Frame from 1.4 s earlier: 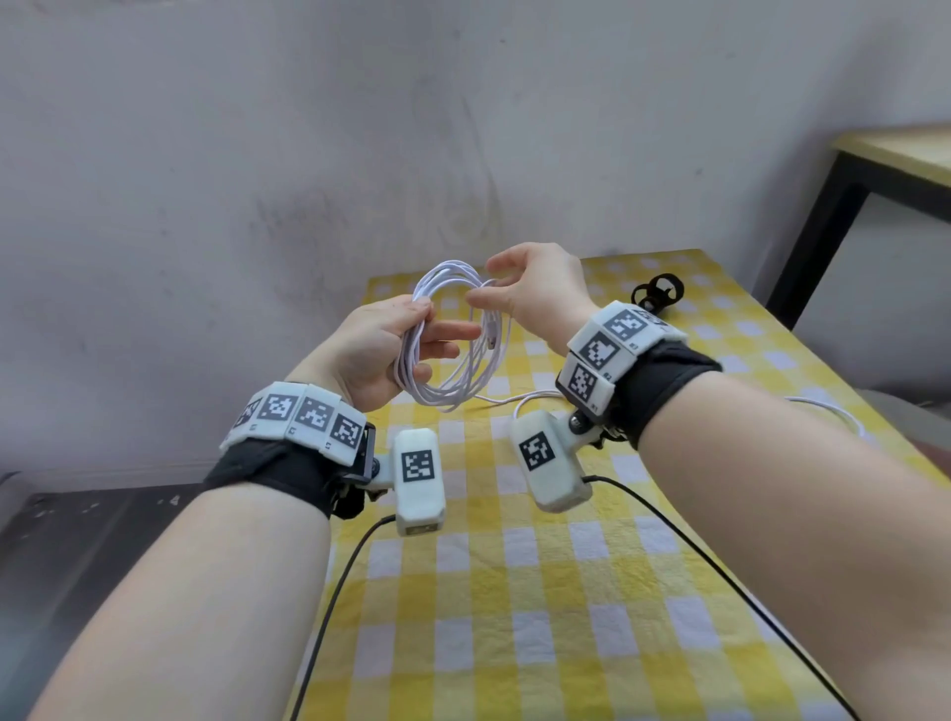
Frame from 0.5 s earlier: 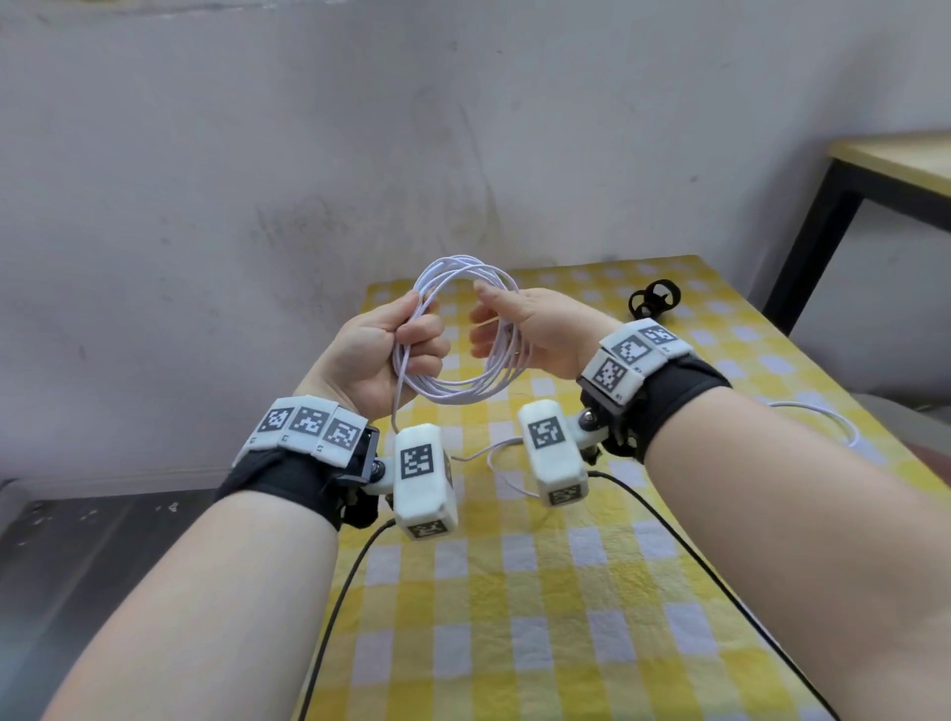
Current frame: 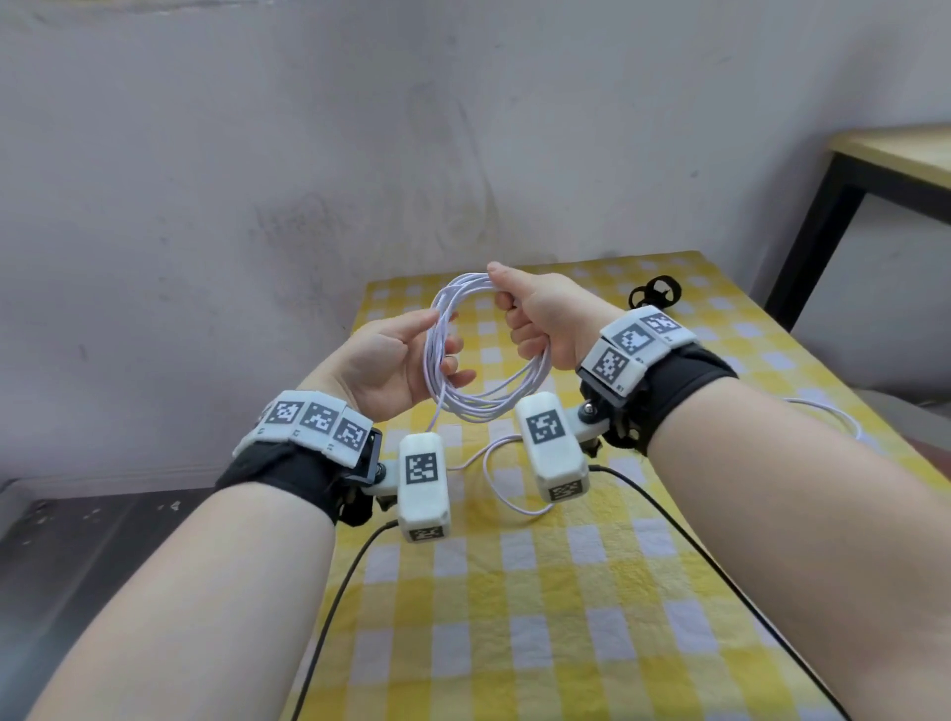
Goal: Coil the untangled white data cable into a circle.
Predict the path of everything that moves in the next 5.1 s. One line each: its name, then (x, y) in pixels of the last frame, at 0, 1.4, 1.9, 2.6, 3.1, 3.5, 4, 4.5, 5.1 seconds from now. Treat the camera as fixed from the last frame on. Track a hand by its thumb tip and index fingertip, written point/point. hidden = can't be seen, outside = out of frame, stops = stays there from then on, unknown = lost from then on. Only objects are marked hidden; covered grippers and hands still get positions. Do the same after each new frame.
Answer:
white data cable: (478, 407) (480, 361) (465, 369) (488, 375) (484, 422) (497, 367) (468, 361) (425, 351) (395, 372)
left hand: (447, 311)/(467, 319) (439, 259)/(462, 284) (396, 254)/(413, 295) (423, 260)/(452, 300) (445, 275)/(455, 317) (453, 288)/(465, 307) (400, 264)/(421, 283) (346, 272)/(368, 287) (331, 283)/(349, 302)
right hand: (488, 261)/(508, 297) (524, 226)/(532, 269) (488, 265)/(504, 297) (508, 286)/(527, 287) (466, 316)/(483, 316) (518, 277)/(529, 286) (462, 306)/(465, 329) (480, 377)/(486, 378) (522, 350)/(529, 348)

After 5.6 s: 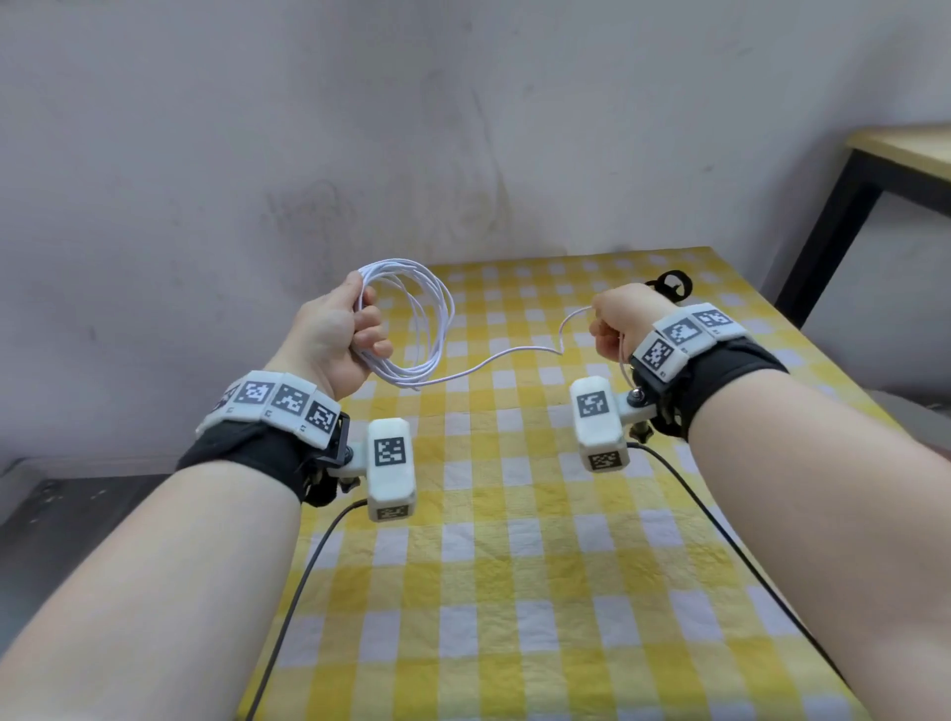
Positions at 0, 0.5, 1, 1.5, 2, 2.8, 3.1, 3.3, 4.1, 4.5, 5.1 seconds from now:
white data cable: (407, 375) (452, 396) (459, 389) (468, 386) (484, 389) (489, 399) (497, 408) (497, 402) (484, 385) (497, 392) (497, 434)
left hand: (358, 272)/(371, 296) (428, 264)/(432, 308) (421, 281)/(429, 305) (411, 273)/(427, 297) (434, 286)/(440, 314) (449, 296)/(460, 320) (464, 307)/(470, 334) (462, 302)/(475, 321) (444, 294)/(443, 324) (461, 311)/(468, 325) (474, 316)/(476, 342)
right hand: (601, 310)/(594, 313) (473, 273)/(464, 270) (479, 325)/(507, 298) (496, 304)/(483, 329) (524, 262)/(516, 308) (530, 285)/(502, 311) (502, 292)/(500, 332) (510, 285)/(530, 317) (505, 279)/(508, 306) (506, 292)/(525, 313) (481, 310)/(480, 336)

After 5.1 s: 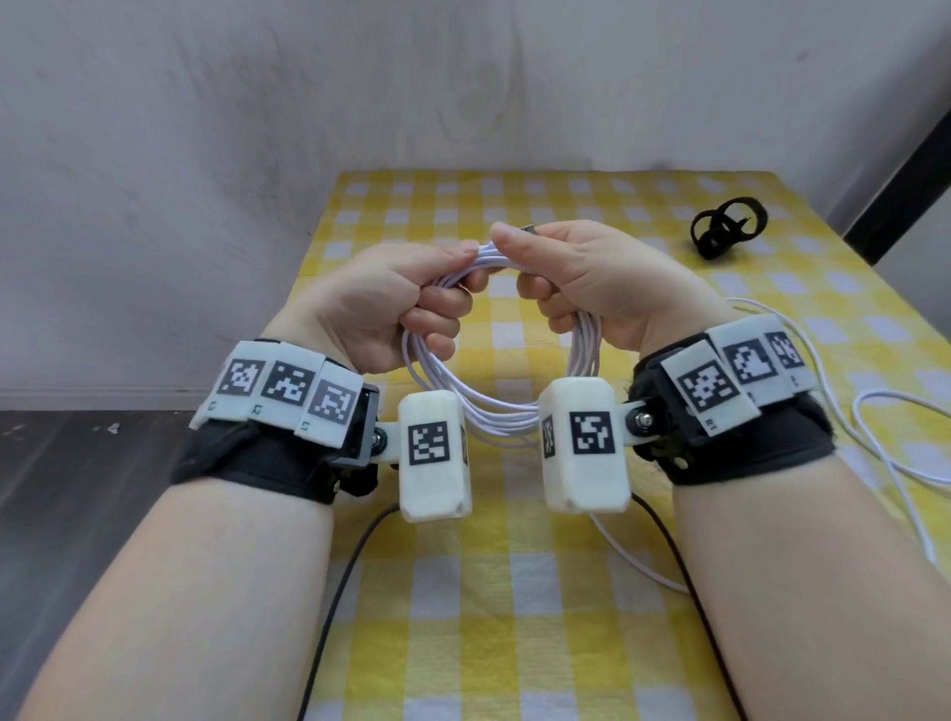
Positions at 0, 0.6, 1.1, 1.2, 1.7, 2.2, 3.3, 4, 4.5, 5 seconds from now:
white data cable: (502, 419) (507, 359) (512, 374) (520, 353) (492, 354) (500, 370) (531, 342) (480, 317) (473, 300) (456, 290)
left hand: (478, 238)/(479, 279) (455, 212)/(475, 241) (476, 229)/(514, 253) (469, 230)/(507, 245) (425, 192)/(446, 246) (449, 197)/(473, 253) (461, 223)/(486, 249) (436, 210)/(450, 218) (427, 202)/(439, 208) (421, 181)/(447, 205)
right hand: (490, 229)/(484, 271) (571, 208)/(550, 223) (538, 203)/(558, 240) (563, 185)/(577, 224) (541, 198)/(532, 236) (533, 195)/(542, 246) (571, 170)/(574, 222) (526, 225)/(546, 204) (485, 330)/(463, 299) (463, 300)/(454, 314)

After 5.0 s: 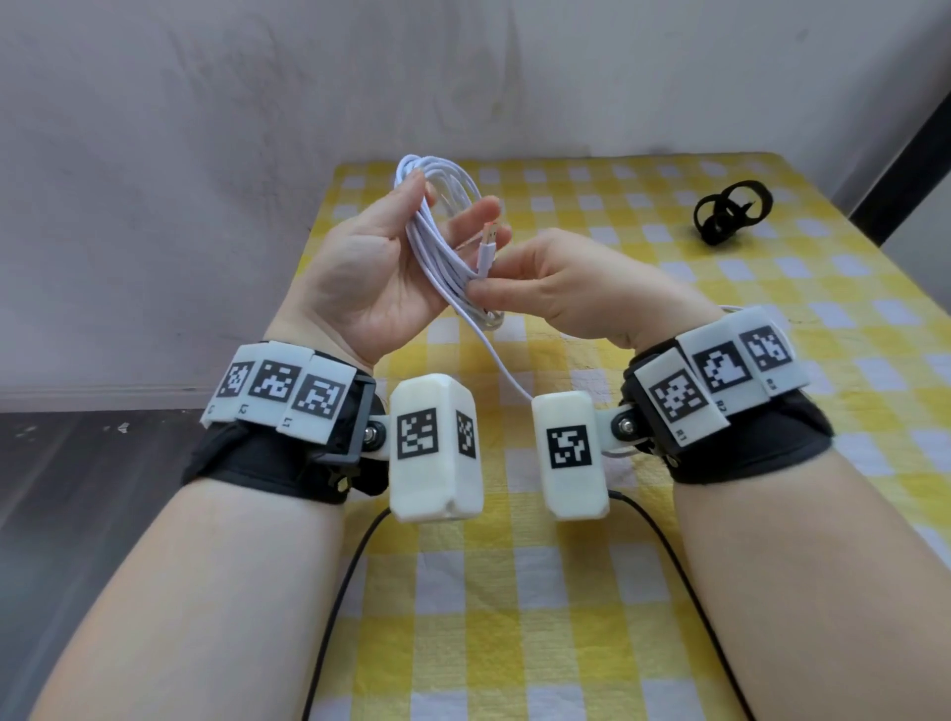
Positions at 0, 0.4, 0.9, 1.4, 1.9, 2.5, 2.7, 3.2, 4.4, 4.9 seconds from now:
white data cable: (455, 279) (443, 269) (492, 307) (484, 339) (471, 344) (449, 359) (449, 357) (457, 336) (502, 278) (494, 271)
left hand: (417, 171)/(443, 194) (402, 164)/(426, 193) (429, 196)/(435, 227) (481, 234)/(503, 209) (442, 222)/(446, 235) (489, 168)/(461, 213) (477, 139)/(457, 194) (445, 33)/(441, 119) (442, 121)/(416, 150) (429, 157)/(435, 193)
right hand: (462, 289)/(454, 303) (452, 288)/(444, 303) (496, 229)/(494, 256) (491, 226)/(484, 259) (510, 240)/(497, 248) (496, 138)/(485, 153) (476, 143)/(453, 184) (478, 172)/(470, 174) (530, 182)/(541, 175) (530, 206)/(537, 217)

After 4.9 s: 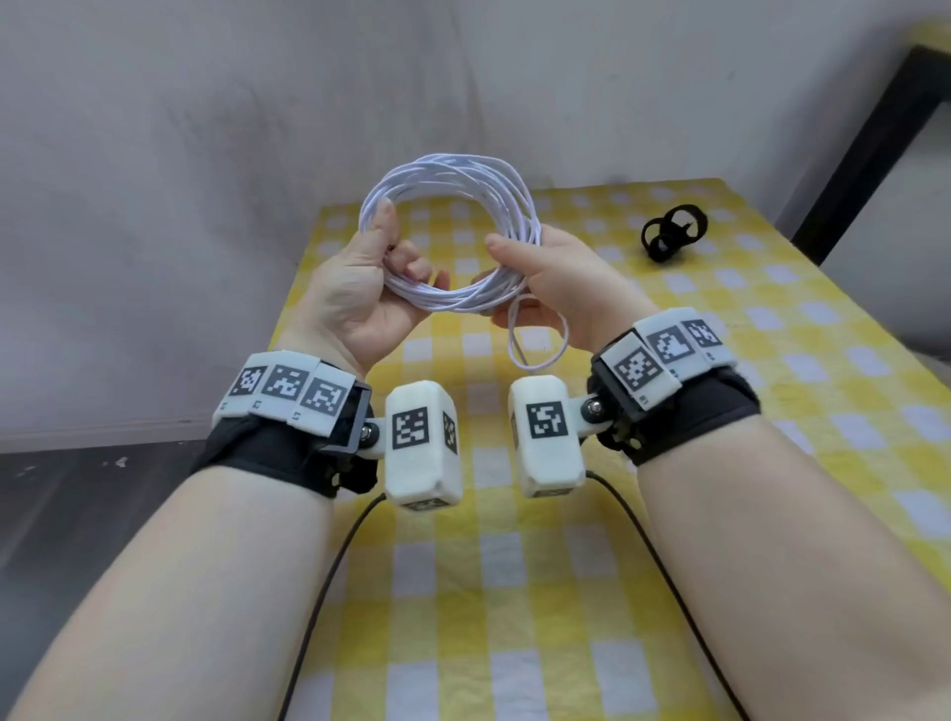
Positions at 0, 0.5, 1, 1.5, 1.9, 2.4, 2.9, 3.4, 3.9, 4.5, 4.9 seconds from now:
white data cable: (455, 299) (453, 396) (451, 383) (456, 375) (464, 360) (463, 385) (454, 389) (430, 373) (412, 363) (389, 352) (400, 351)
left hand: (391, 203)/(397, 235) (449, 278)/(453, 276) (421, 209)/(408, 268) (405, 207)/(403, 269) (404, 220)/(420, 272) (486, 294)/(466, 270) (482, 263)/(478, 292) (449, 246)/(434, 292) (411, 226)/(404, 282) (373, 215)/(372, 270) (387, 207)/(385, 265)
right hand: (483, 240)/(490, 250) (475, 291)/(473, 296) (468, 304)/(475, 282) (472, 326)/(478, 325) (484, 287)/(476, 293) (468, 317)/(458, 299) (456, 318)/(414, 265) (484, 272)/(485, 260) (560, 210)/(568, 174) (530, 183)/(533, 252) (555, 255)/(537, 243)

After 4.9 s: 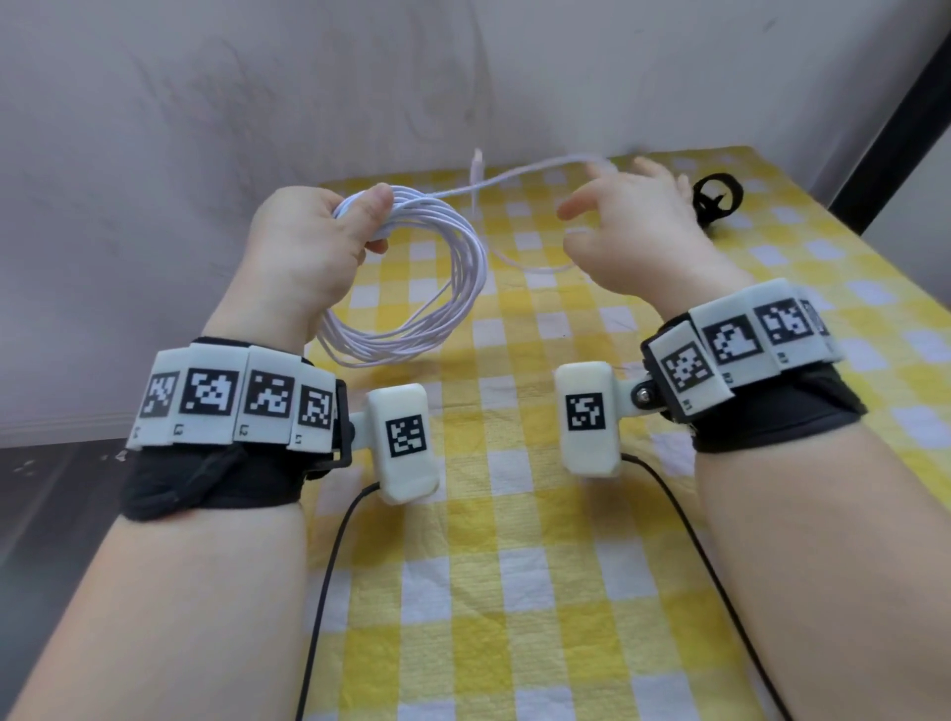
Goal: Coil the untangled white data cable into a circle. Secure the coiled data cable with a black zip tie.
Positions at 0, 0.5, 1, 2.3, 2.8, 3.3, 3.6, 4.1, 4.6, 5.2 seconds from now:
white data cable: (404, 342) (425, 349) (465, 350) (349, 249) (376, 232) (429, 265) (463, 357) (489, 388) (538, 349) (564, 323)
black looped zip tie: (718, 198) (718, 198) (718, 198) (718, 198) (718, 198) (718, 198) (718, 198) (718, 198) (718, 198) (672, 223)
left hand: (387, 177)/(386, 244) (414, 183)/(410, 249) (437, 189)/(449, 242) (241, 145)/(271, 176) (374, 151)/(379, 155) (451, 210)/(465, 219) (467, 170)/(484, 244) (473, 203)/(501, 241) (529, 160)/(541, 213) (550, 153)/(558, 193)
right hand: (577, 231)/(555, 218) (483, 171)/(511, 152) (481, 208)/(478, 211) (520, 253)/(522, 256) (479, 303)/(427, 285) (463, 243)/(482, 225) (461, 213)/(494, 197) (487, 153)/(478, 226) (602, 149)/(599, 190) (666, 209)/(654, 185)

